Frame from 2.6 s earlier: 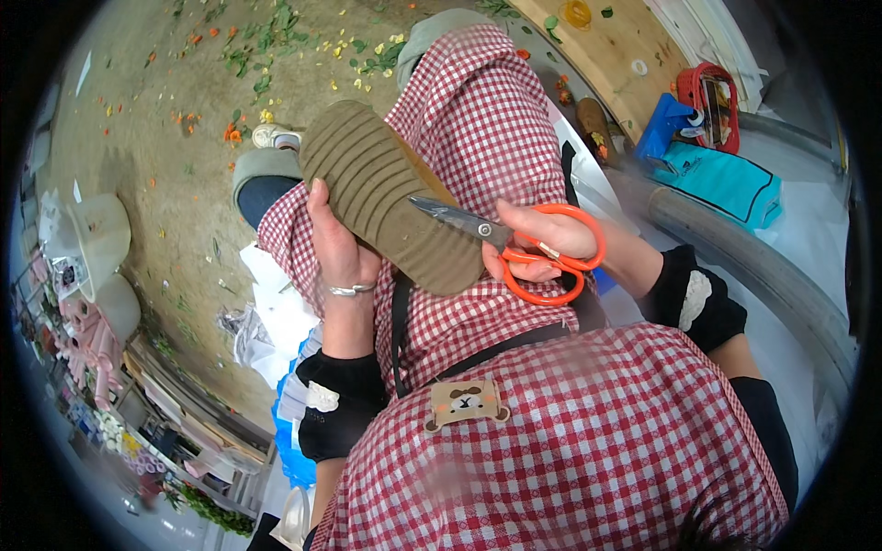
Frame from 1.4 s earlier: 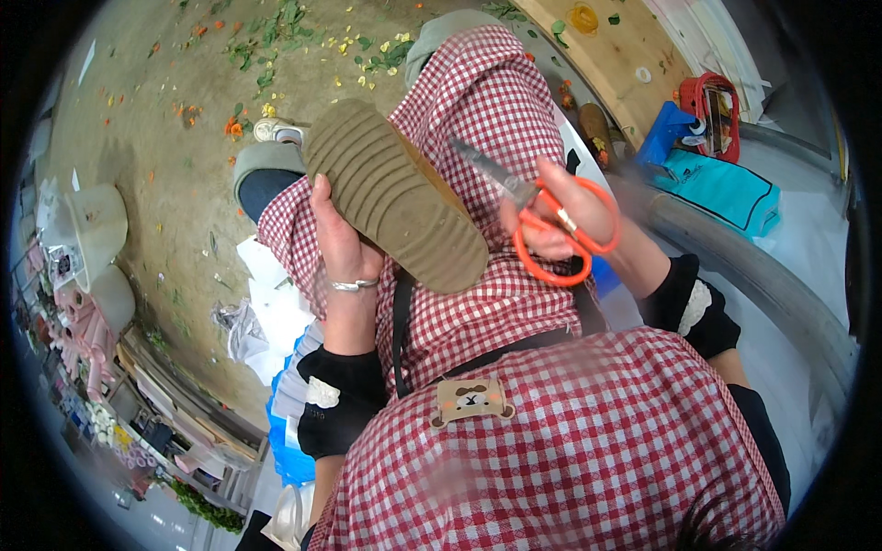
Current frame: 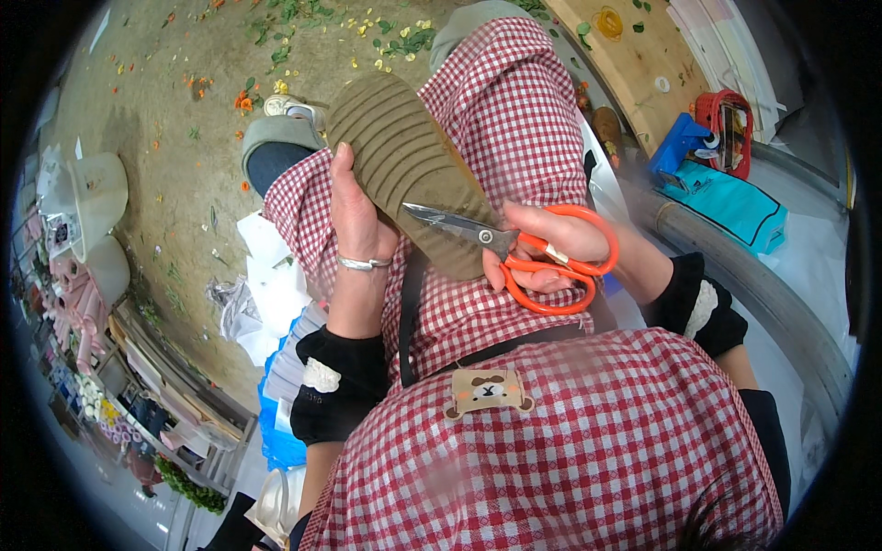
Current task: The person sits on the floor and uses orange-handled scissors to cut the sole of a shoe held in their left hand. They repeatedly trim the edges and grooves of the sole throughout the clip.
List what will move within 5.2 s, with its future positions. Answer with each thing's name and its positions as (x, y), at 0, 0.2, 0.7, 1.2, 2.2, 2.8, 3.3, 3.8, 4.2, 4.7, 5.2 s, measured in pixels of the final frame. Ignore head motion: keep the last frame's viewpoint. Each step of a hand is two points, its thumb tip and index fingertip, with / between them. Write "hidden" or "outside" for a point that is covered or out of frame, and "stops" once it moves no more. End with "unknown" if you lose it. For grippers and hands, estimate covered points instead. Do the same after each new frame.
orange-handled scissors: (507, 241) (506, 241) (503, 245) (505, 241) (512, 238) (507, 237) (504, 239) (515, 240) (511, 237) (515, 231) (520, 194)
left hand: (339, 145)/(373, 125) (338, 147)/(371, 126) (340, 145)/(371, 124) (342, 146)/(375, 126) (345, 140)/(377, 121) (346, 140)/(377, 122) (348, 140)/(382, 122) (347, 140)/(383, 122) (348, 140)/(383, 120) stops
right hand: (503, 205)/(503, 288) (501, 204)/(502, 287) (502, 209)/(503, 288) (511, 198)/(503, 288) (513, 192)/(507, 282) (507, 196)/(507, 279) (506, 200)/(507, 280) (513, 200)/(512, 285) (509, 193)/(511, 282) (515, 181)/(516, 273) (540, 141)/(515, 251)

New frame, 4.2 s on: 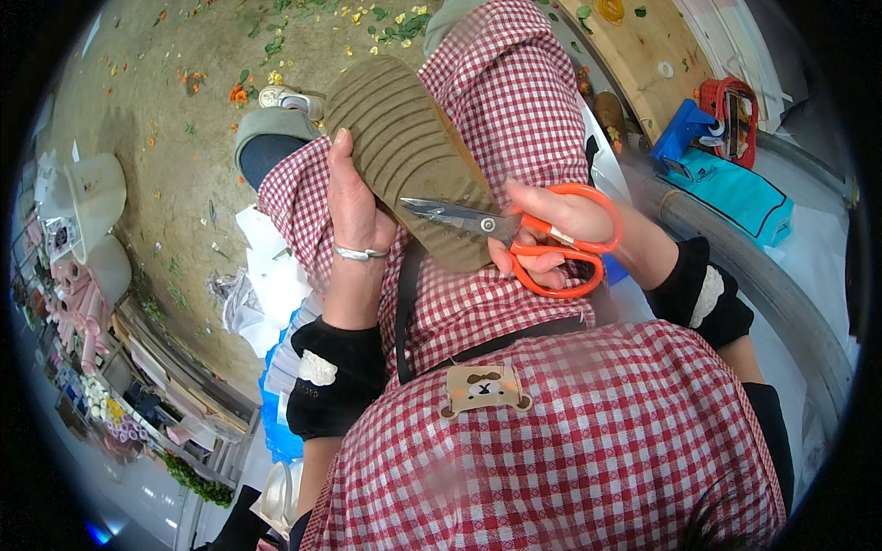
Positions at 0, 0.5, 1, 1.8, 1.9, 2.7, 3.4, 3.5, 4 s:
brown slipper with ridged sole: (411, 160) (413, 156) (414, 163) (415, 158) (415, 157) (416, 159) (372, 135) (318, 110) (231, 96)
orange-handled scissors: (509, 227) (513, 220) (517, 183) (507, 220) (508, 214) (502, 227) (503, 98) (512, 77) (473, 92)
left hand: (339, 130)/(376, 109) (343, 122)/(378, 102) (343, 125)/(380, 105) (345, 122)/(382, 105) (347, 122)/(385, 105) (348, 122)/(385, 104) (295, 102)/(323, 84) (261, 82)/(260, 62) (152, 93)/(190, 53)
right hand: (507, 181)/(510, 274) (513, 169)/(515, 264) (538, 127)/(512, 243) (508, 167)/(506, 265) (508, 164)/(509, 259) (496, 188)/(509, 271) (500, 91)/(488, 133) (501, 82)/(492, 114) (467, 115)/(446, 114)

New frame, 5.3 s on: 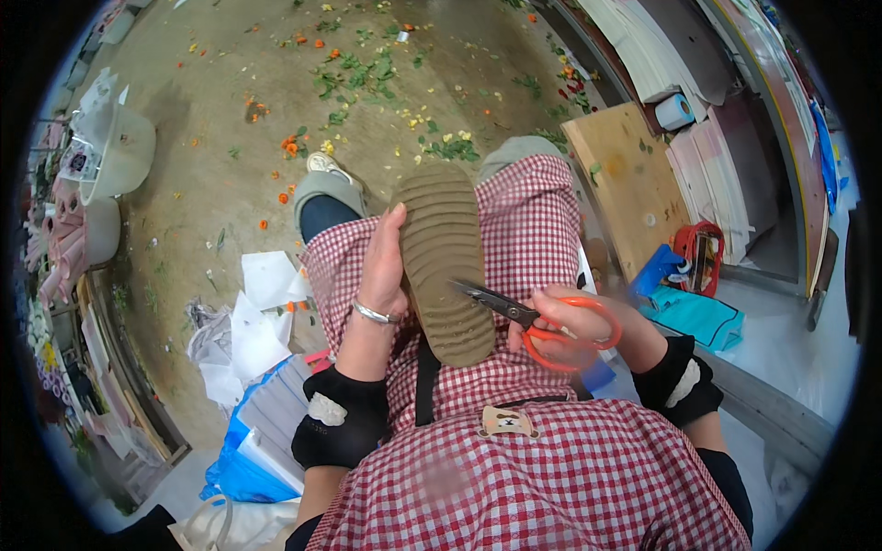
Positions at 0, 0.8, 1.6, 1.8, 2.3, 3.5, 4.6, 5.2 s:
right hand: (529, 291)/(519, 345) (533, 291)/(515, 359) (530, 294)/(513, 361) (528, 297)/(510, 362) (536, 297)/(519, 366) (536, 291)/(515, 363) (543, 298)/(526, 364) (544, 285)/(514, 357)

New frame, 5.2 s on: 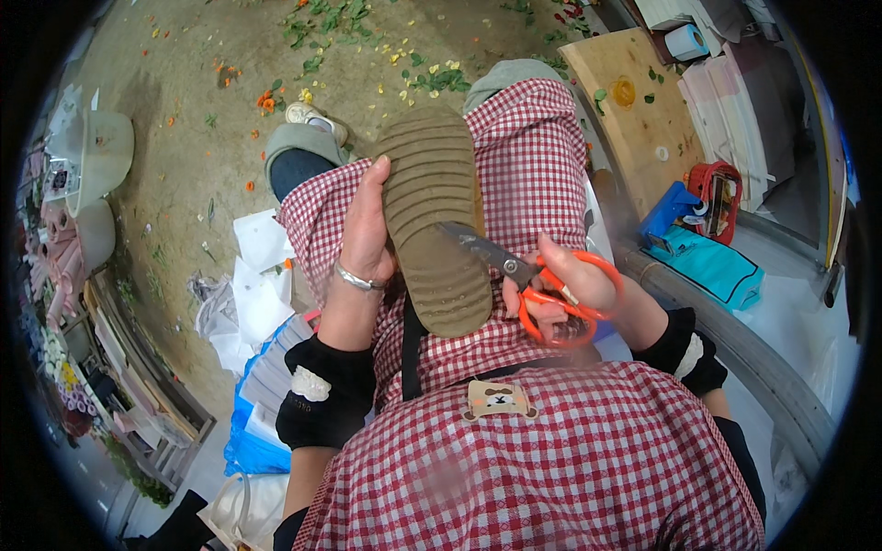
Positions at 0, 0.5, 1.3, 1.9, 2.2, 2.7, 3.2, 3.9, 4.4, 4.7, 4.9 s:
brown slipper with ridged sole: hidden (435, 218) (474, 209) (498, 215) stops
orange-handled scissors: (525, 273) (525, 288) (550, 267) (568, 229) (561, 232) (572, 251) (571, 249) (561, 272) (569, 254) stops
right hand: (542, 234)/(510, 317) (537, 248)/(517, 326) (537, 234)/(558, 308) (533, 218)/(600, 253) (550, 232)/(600, 244) (551, 242)/(607, 281) (543, 233)/(601, 282) (541, 263)/(603, 297) (550, 236)/(596, 290) stops

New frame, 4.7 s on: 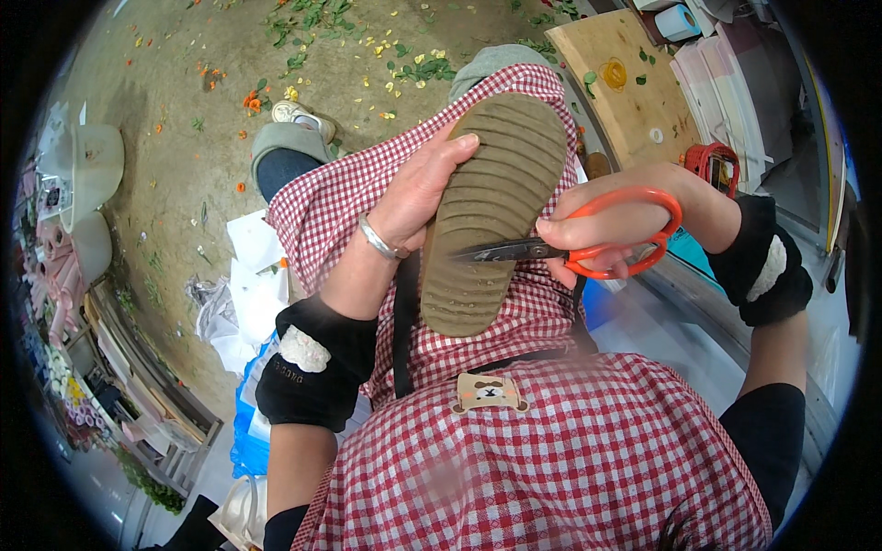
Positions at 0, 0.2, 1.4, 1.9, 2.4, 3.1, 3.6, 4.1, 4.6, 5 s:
orange-handled scissors: (557, 248) (558, 250) (547, 256) (556, 266) (558, 251) (557, 267) (563, 260) (559, 255) (558, 262) (575, 235)
left hand: (469, 132)/(496, 125) (469, 133)/(496, 127) (440, 134)/(474, 136) (447, 134)/(482, 136) (464, 132)/(496, 133) (447, 134)/(480, 137) (449, 131)/(483, 136) (458, 132)/(491, 135) (452, 134)/(484, 137) (444, 132)/(479, 138)
right hand: (530, 229)/(587, 285) (532, 232)/(590, 288) (544, 221)/(547, 300) (543, 243)/(576, 308) (530, 231)/(586, 288) (547, 237)/(565, 310) (546, 238)/(580, 300) (536, 228)/(578, 293) (542, 238)/(576, 300) (567, 205)/(577, 287)

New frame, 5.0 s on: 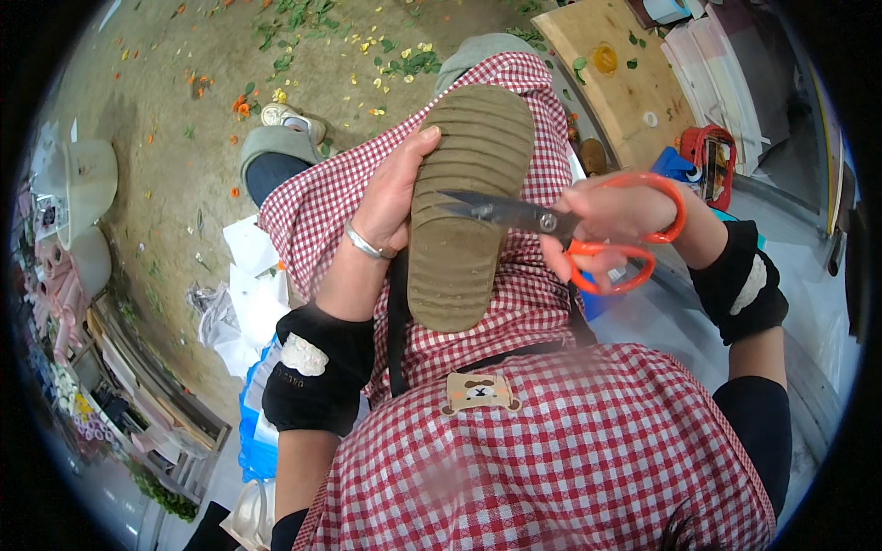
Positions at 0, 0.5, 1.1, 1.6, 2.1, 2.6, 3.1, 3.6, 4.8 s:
orange-handled scissors: (566, 226) (560, 255) (557, 254) (561, 235) (563, 256) (554, 255) (553, 260) (552, 262) (547, 250)
right hand: (557, 196)/(571, 280) (542, 231)/(575, 297) (542, 238)/(578, 294) (549, 214)/(574, 281) (551, 245)/(571, 297) (542, 239)/(568, 288) (539, 244)/(566, 301) (538, 243)/(562, 302) (540, 238)/(544, 293)

